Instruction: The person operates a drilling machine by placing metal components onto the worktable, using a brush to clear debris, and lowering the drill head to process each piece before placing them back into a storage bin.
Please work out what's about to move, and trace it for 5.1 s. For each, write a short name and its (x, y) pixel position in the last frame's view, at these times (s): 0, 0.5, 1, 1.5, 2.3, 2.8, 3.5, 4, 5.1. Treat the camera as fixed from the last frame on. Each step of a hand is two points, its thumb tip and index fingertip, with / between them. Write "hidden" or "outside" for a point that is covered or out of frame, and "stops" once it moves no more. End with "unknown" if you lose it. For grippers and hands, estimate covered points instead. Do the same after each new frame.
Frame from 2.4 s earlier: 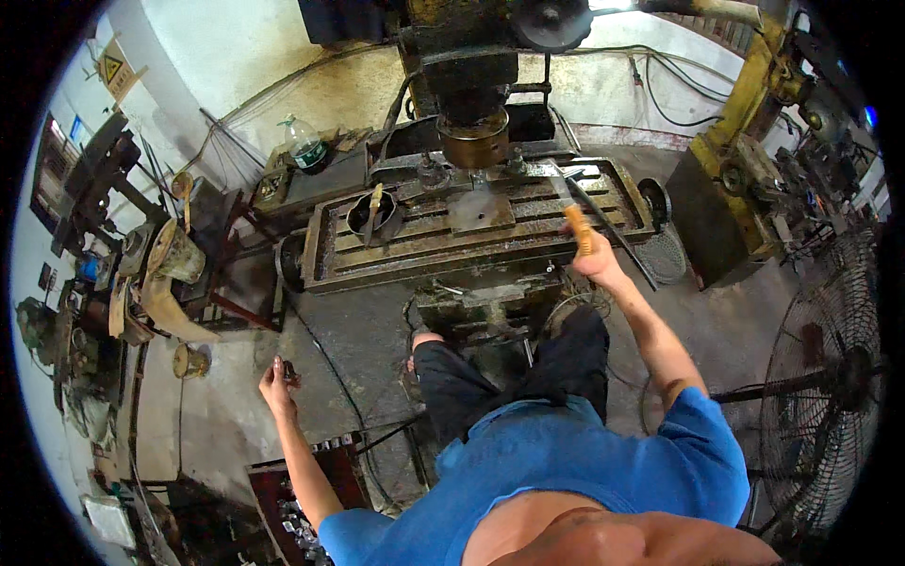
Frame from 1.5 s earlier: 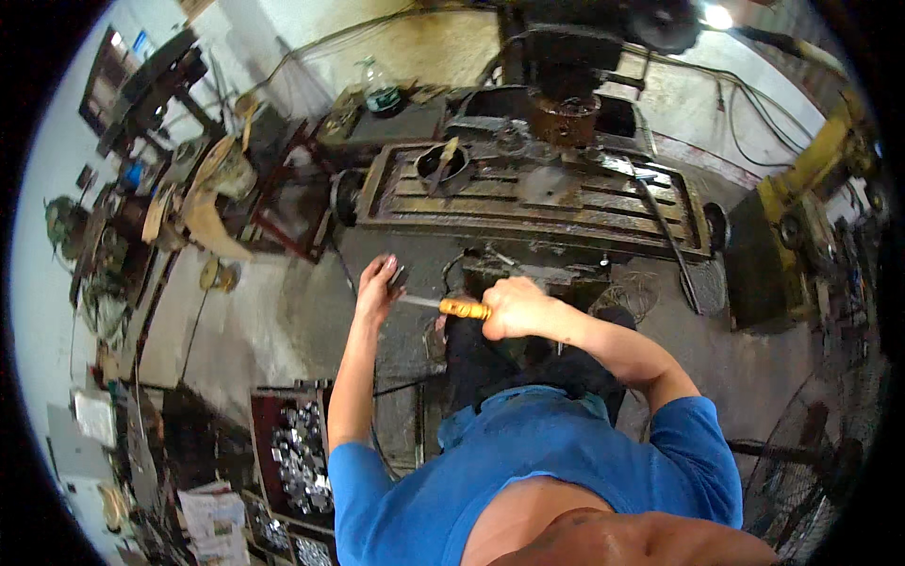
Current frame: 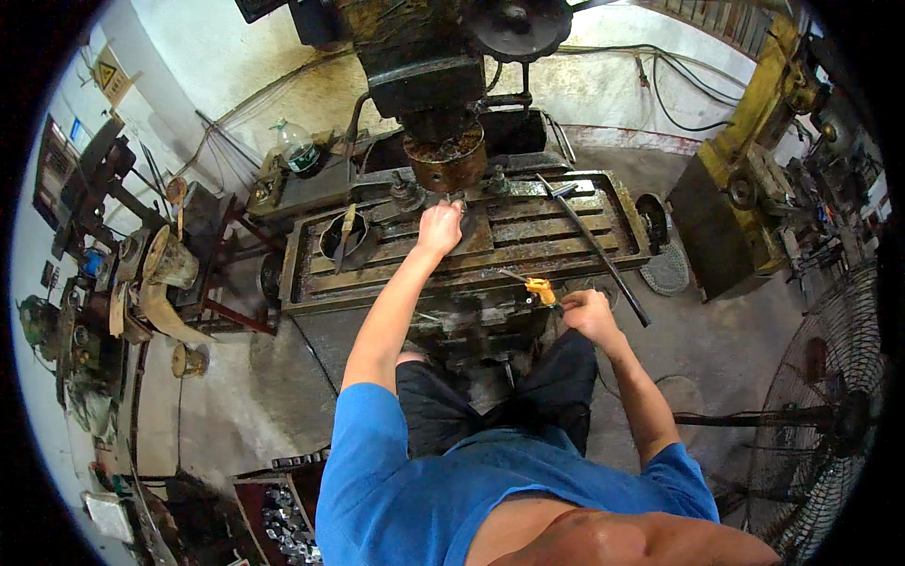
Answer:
small brush: (345, 235) (345, 235) (345, 235) (345, 235) (348, 226) (431, 209) (445, 222) (445, 226) (454, 209)
drill feed lever with pale handle: hidden outside (688, 110) (686, 121) (674, 110) (678, 113) (665, 129) (654, 125) (687, 101)
left hand: (458, 218)/(455, 210) (459, 209)/(444, 207) (459, 208)/(442, 209) (460, 208)/(443, 212) (350, 244)/(348, 234) (428, 213)/(428, 209) (425, 238)/(429, 234) (428, 241)/(429, 233) (441, 223)/(438, 213)

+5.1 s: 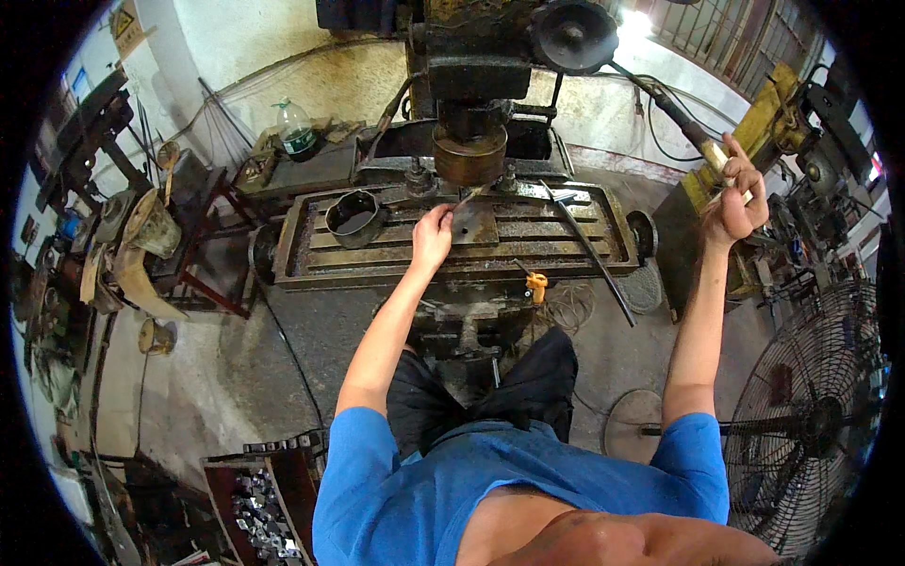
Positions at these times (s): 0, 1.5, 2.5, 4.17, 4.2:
orange air blow gun: (536, 286) (578, 265) (541, 235) (483, 297) (481, 301)
small brush: (464, 201) (356, 214) stops
drill feed lever with pale handle: (689, 129) (711, 42) stops
left hand: (448, 213)/(446, 204) (277, 288)/(269, 275) (212, 480)/(212, 478) (184, 481)/(182, 468) (182, 472)/(181, 459)
right hand: (733, 186)/(737, 188) (556, 292)/(556, 273) (557, 252)/(567, 245) (518, 320)/(515, 302) (515, 324)/(509, 303)

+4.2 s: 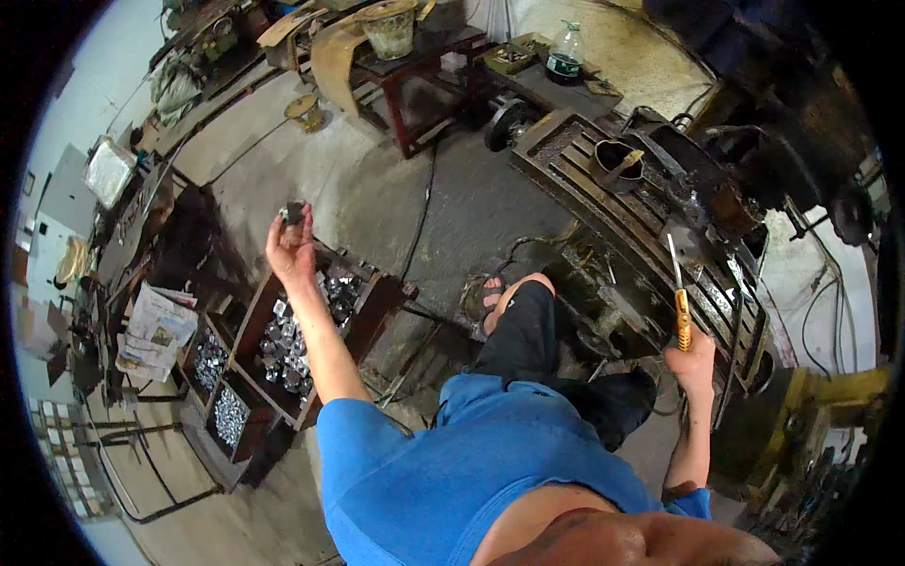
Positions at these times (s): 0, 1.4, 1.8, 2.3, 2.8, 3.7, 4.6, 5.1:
orange air blow gun: (683, 314) (731, 308) (680, 329) (684, 335) (695, 341) stops
small metal component: (293, 214) (687, 243) (676, 233) (685, 229) (688, 224) (686, 223) hidden hidden
left hand: (276, 220)/(287, 209) (678, 249)/(690, 240) (668, 239)/(675, 229) (680, 235)/(684, 227) (685, 231)/(684, 216) (686, 232)/(673, 215) (651, 193)/(655, 171) (624, 179)/(624, 173)
right hand: (677, 351)/(683, 333) (714, 339)/(712, 326) (676, 343)/(678, 342) (676, 362)/(683, 348) (854, 376)/(871, 355) (843, 405)/(857, 380) (835, 406)/(845, 389) (839, 403)/(846, 388)

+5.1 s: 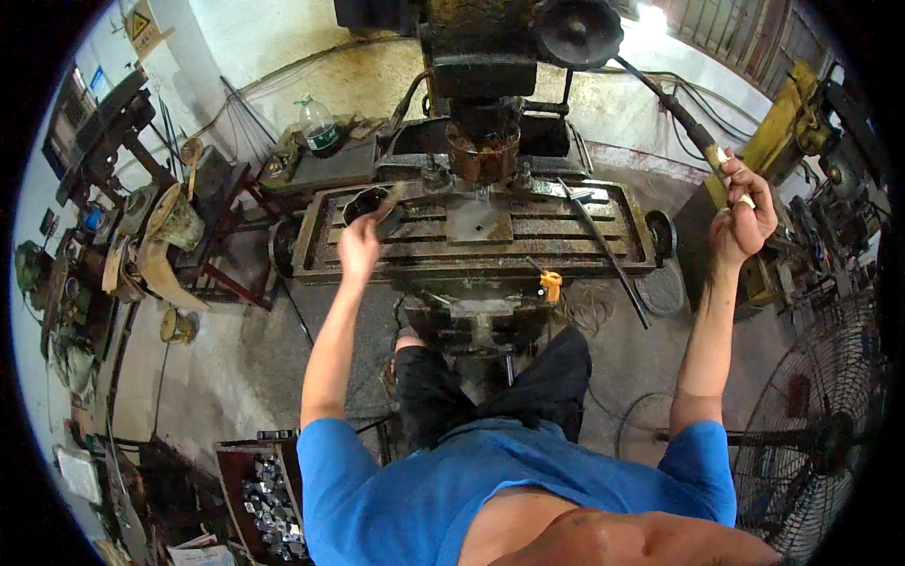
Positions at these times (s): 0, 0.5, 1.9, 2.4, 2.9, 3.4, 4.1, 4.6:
orange air blow gun: (550, 284) (550, 284) (550, 284) (550, 284) (550, 284) (550, 284) (551, 283) (515, 235)
small brush: (386, 207) (458, 195) (479, 205) (484, 198) (474, 196) (392, 195) (371, 209) (371, 209)
drill feed lever with pale handle: (694, 132) (689, 135) (681, 148) (696, 130) (717, 70) (729, 34) stops
left hand: (377, 223)/(377, 217) (453, 199)/(452, 195) (460, 215)/(457, 210) (463, 208)/(462, 207) (458, 204)/(458, 201) (376, 216)/(375, 210) (309, 266)/(299, 254) (224, 402)/(217, 391)
right hand: (740, 202)/(735, 179) (734, 211)/(730, 188) (714, 219)/(710, 200) (739, 188)/(734, 176) (787, 94)/(778, 83) (770, 181)/(779, 154) (546, 303)/(547, 293) (533, 260)/(543, 254)

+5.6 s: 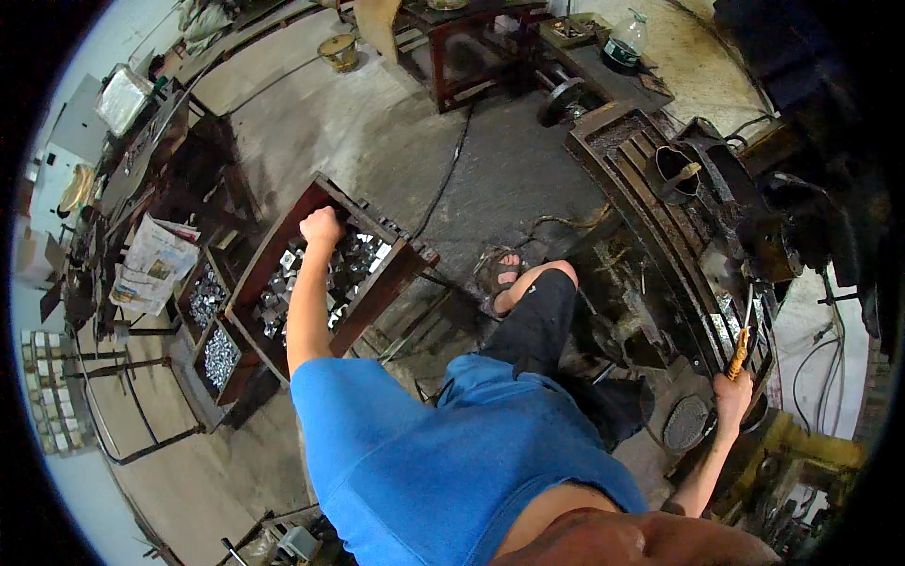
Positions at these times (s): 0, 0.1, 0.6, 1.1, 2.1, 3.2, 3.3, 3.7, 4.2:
orange air blow gun: (740, 351) (736, 351) (723, 359) (556, 294) (665, 325) (688, 354) (689, 357) (698, 364) (698, 364)
small metal component: hidden hidden hidden (382, 167) (620, 228) (721, 257) stops
left hand: (334, 223)/(330, 218) (339, 223)/(336, 217) (335, 222)/(331, 216) (360, 158)/(382, 167) (618, 237)/(622, 211) (715, 261)/(719, 253) (717, 262)/(720, 255) (719, 256)/(720, 241) (719, 258)/(712, 242)
right hand: (724, 378)/(730, 378) (722, 379)/(729, 377) (710, 386)/(717, 378) (578, 333)/(584, 314) (665, 369)/(670, 362) (682, 365)/(683, 365) (683, 372)/(685, 370) (791, 413)/(804, 400) (830, 488)/(838, 475)

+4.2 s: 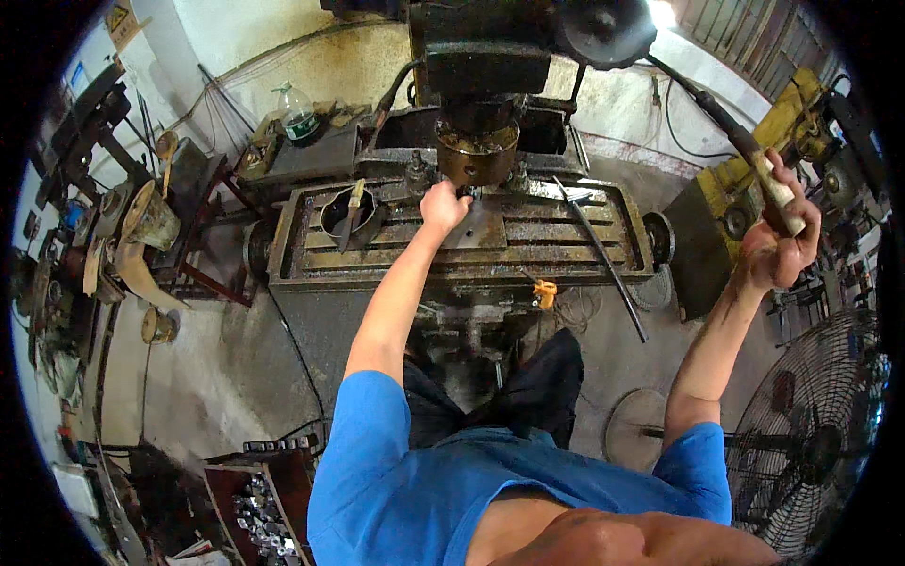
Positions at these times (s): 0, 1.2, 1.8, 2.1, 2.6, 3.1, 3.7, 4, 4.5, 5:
orange air blow gun: (544, 293) (544, 293) (544, 293) (544, 293) (544, 293) (544, 293) (544, 293) (544, 293) (544, 293) (561, 279)
drill feed lever with pale handle: (738, 137) (719, 153) (709, 156) (704, 164) (689, 164) (710, 144) (719, 120) (748, 117) (779, 82) hidden
left hand: (469, 200)/(451, 198) (469, 202)/(450, 202) (429, 223)/(424, 206) (363, 251)/(362, 239) (292, 280)/(288, 269) (188, 458)/(182, 451) (259, 477)/(250, 475) (255, 478)/(246, 473) (257, 468)/(242, 469) (210, 455)/(202, 443)
right hand: (798, 237)/(791, 207) (755, 238)/(757, 242) (741, 252)/(742, 245) (732, 251)/(730, 249) (714, 251)/(711, 252) (752, 219)/(744, 195) (772, 182)/(761, 153) (800, 159)/(788, 133) (808, 193)/(822, 166) (543, 295)/(539, 293)

